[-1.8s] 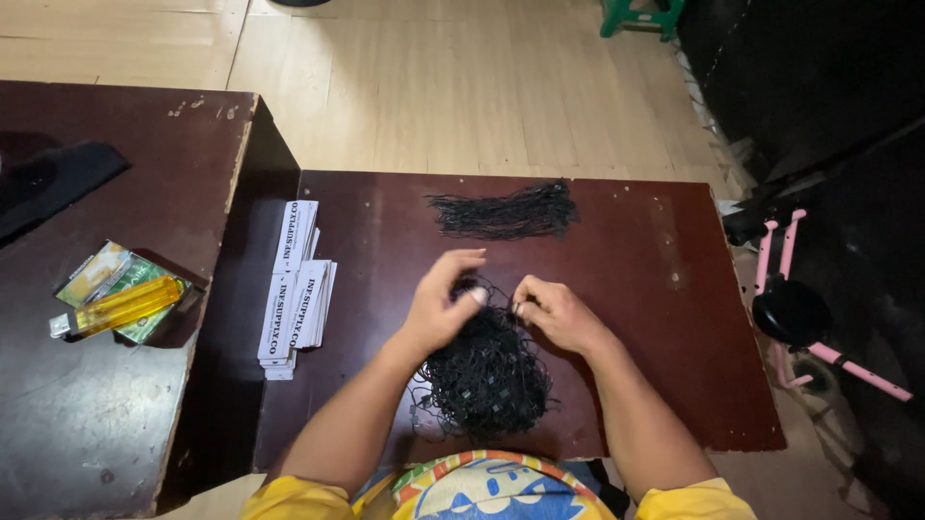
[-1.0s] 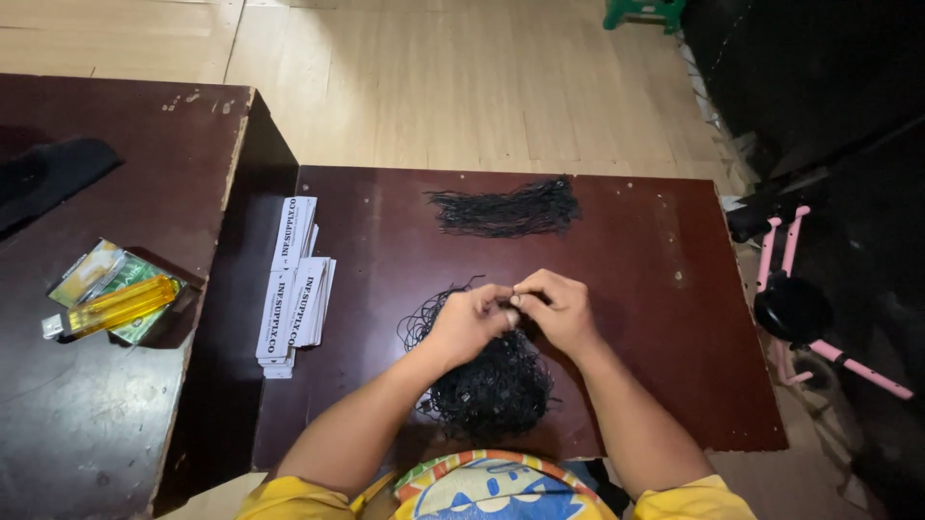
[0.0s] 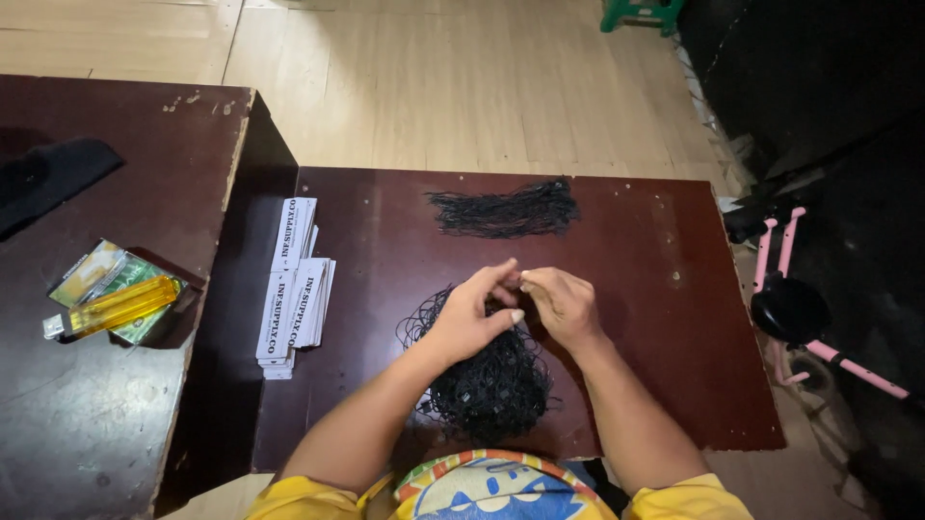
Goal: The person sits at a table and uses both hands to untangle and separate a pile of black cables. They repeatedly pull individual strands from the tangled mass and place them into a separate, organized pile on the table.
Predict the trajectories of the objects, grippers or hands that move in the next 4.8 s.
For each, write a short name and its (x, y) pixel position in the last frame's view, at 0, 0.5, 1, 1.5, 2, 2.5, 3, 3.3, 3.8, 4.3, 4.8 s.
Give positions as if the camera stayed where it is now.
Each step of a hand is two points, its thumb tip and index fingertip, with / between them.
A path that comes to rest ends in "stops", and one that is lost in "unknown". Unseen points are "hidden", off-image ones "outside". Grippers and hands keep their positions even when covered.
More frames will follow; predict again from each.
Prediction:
single black cord: (517, 285) (520, 288) (506, 255) (504, 259) (508, 258) hidden hidden hidden hidden hidden hidden
left hand: (520, 318)/(517, 263) (513, 300)/(511, 307) (448, 262)/(448, 263) (440, 260)/(440, 250) (458, 281)/(453, 260) (470, 271)/(448, 236) (468, 274)/(443, 230) (475, 263)/(436, 206) (479, 243)/(461, 190) (455, 223)/(447, 198) (457, 223)/(451, 199)
right hand: (524, 281)/(520, 279) (534, 276)/(532, 277) (570, 255)/(567, 250) (572, 256)/(567, 245) (576, 264)/(566, 258) (552, 265)/(566, 240) (554, 258)/(586, 215) (537, 243)/(562, 179) (531, 240)/(537, 186) (534, 239)/(543, 189) (509, 229)/(515, 188)

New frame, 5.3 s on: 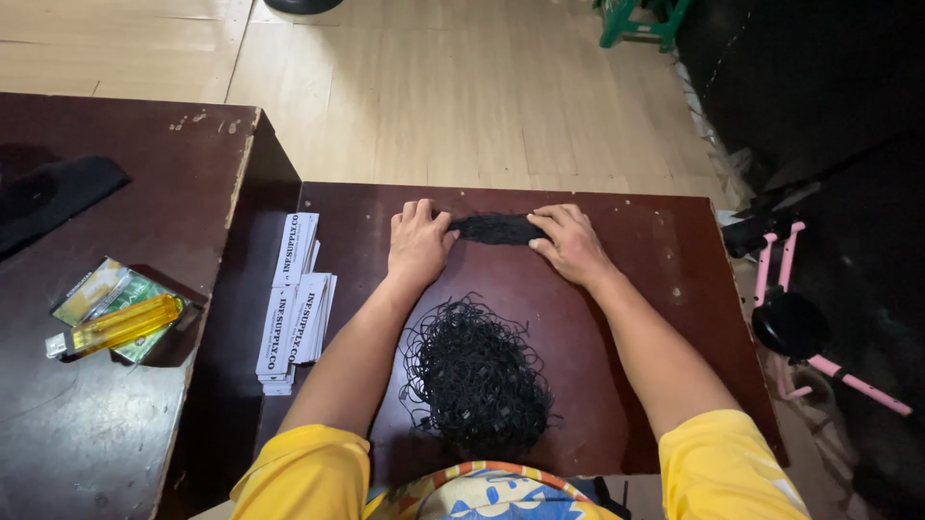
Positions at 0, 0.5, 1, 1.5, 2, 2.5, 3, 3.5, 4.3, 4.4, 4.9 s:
left hand: (454, 238)/(448, 223) (416, 224)/(408, 196) (444, 276)/(437, 246) (475, 311)/(478, 303) (492, 334)/(491, 318) (483, 323)/(491, 310) (479, 312)/(483, 306) (490, 332)/(486, 330) (499, 348)/(500, 351) (505, 322)/(501, 305) (503, 314)/(507, 311)
right hand: (531, 243)/(528, 218) (593, 239)/(606, 218) (556, 271)/(554, 258) (510, 317)/(503, 310) (499, 343)/(504, 332) (513, 312)/(508, 300) (478, 352)/(480, 345) (510, 314)/(504, 310) (538, 285)/(541, 282) (528, 292)/(530, 289) (532, 286)/(533, 288)

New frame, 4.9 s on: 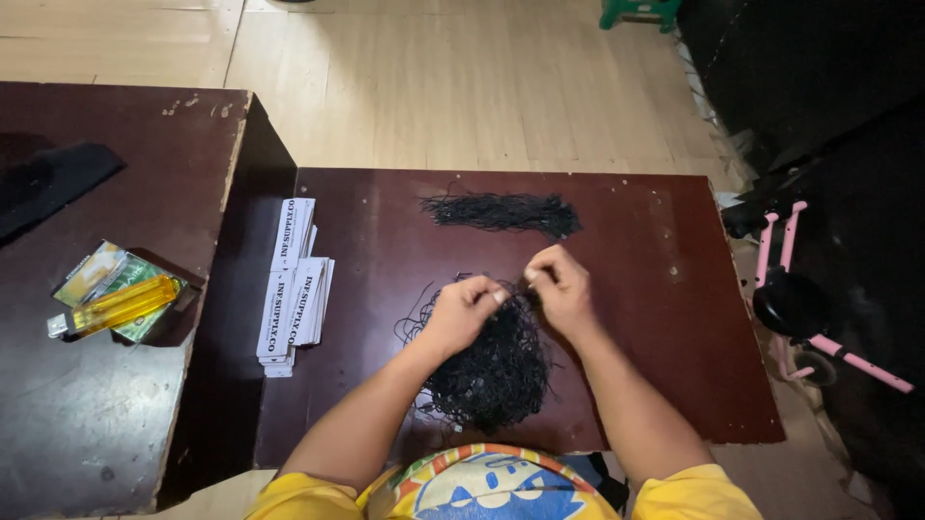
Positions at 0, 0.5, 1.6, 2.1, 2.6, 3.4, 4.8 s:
single black cord: (515, 286) (506, 270) (506, 279) (506, 286) (505, 287) (502, 288) (495, 231)
left hand: (501, 295)/(505, 292) (456, 271)/(451, 274) (448, 276)/(451, 272) (456, 298)/(459, 295) (452, 300)/(455, 297) (443, 290)/(447, 287) (429, 228)/(421, 225)
right hand: (529, 267)/(530, 268) (561, 248)/(563, 247) (559, 275)/(564, 273) (554, 285)/(558, 284) (557, 277)/(559, 277) (557, 286)/(562, 285) (562, 236)/(568, 237)

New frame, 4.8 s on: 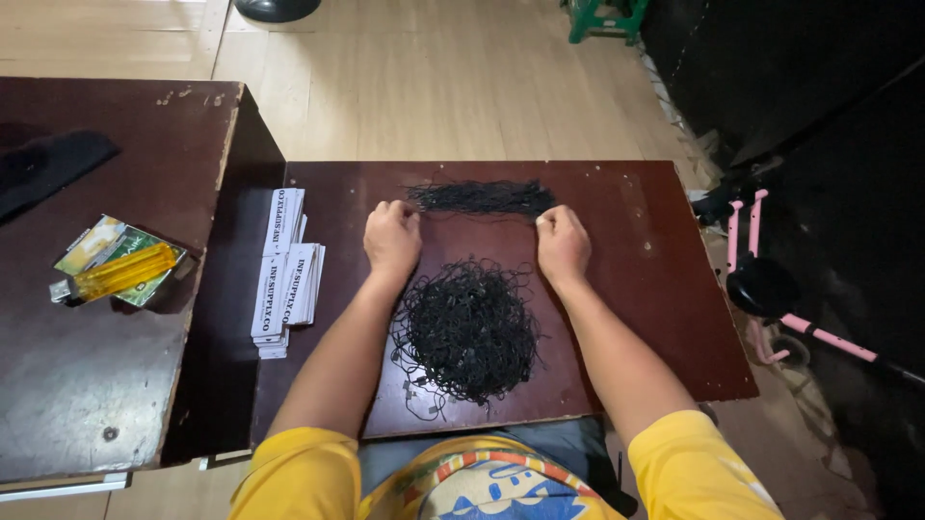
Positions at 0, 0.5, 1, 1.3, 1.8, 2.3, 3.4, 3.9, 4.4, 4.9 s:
left hand: (414, 218)/(407, 215) (402, 231)/(384, 206) (405, 232)/(379, 206) (405, 232)/(378, 207) (401, 234)/(379, 209) (402, 234)/(379, 209) (403, 252)/(379, 225) (396, 273)/(385, 244) stops
right hand: (542, 220)/(547, 220) (562, 232)/(582, 212) stops

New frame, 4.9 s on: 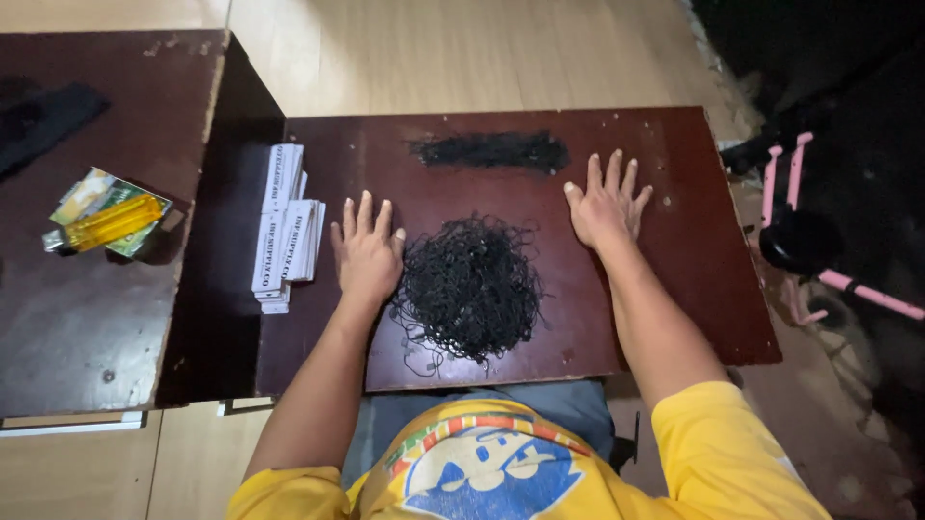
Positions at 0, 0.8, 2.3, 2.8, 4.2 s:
left hand: (400, 234)/(387, 204) (441, 287)/(466, 257) (470, 217)/(473, 219) (442, 206)/(440, 208) (419, 198)/(417, 206)
right hand: (569, 185)/(596, 160) (572, 195)/(592, 173) (529, 192)/(519, 188) (552, 191)/(547, 182) (545, 203)/(549, 196)

